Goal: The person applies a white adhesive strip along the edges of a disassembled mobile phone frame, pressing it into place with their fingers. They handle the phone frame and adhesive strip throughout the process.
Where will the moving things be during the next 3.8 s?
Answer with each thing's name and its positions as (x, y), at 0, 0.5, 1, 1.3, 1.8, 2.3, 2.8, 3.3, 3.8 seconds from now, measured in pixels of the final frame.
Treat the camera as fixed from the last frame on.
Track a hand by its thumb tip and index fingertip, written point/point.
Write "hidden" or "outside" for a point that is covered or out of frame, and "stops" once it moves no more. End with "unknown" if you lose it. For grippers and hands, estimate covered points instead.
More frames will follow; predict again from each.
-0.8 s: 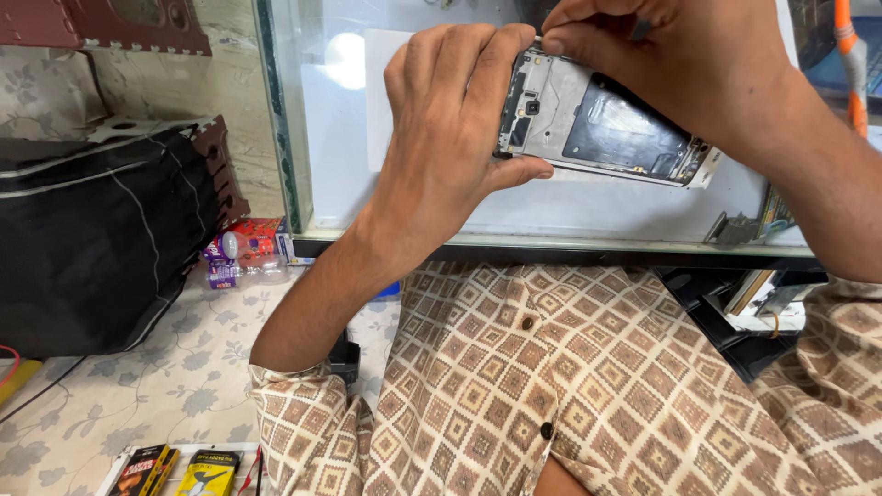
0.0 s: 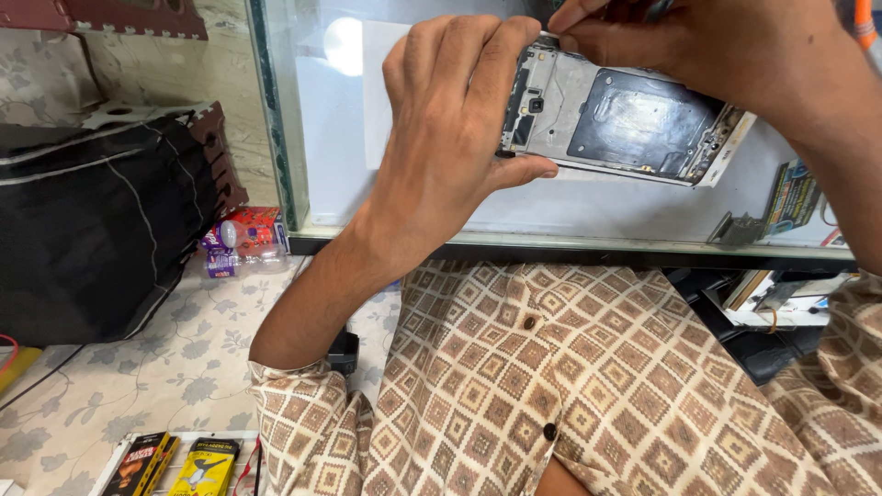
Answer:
disassembled phone frame: (617, 113) (622, 111) (628, 108) (625, 111) (635, 111) (610, 107) (626, 103) (725, 99) (725, 99)
left hand: (554, 178)/(534, 29) (556, 177)/(540, 29) (560, 179)/(533, 20) (558, 177)/(538, 30) (527, 131)/(520, 6) (511, 30)/(503, 24) (445, 195)/(424, 102) (602, 186)/(671, 115) (553, 188)/(597, 144)
right hand: (581, 43)/(578, 26) (588, 45)/(583, 27) (607, 42)/(602, 25) (567, 38)/(571, 24) (634, 488)/(638, 485) (567, 163)/(589, 111) (577, 179)/(618, 122) (645, 423)/(650, 406) (807, 211)/(826, 200)

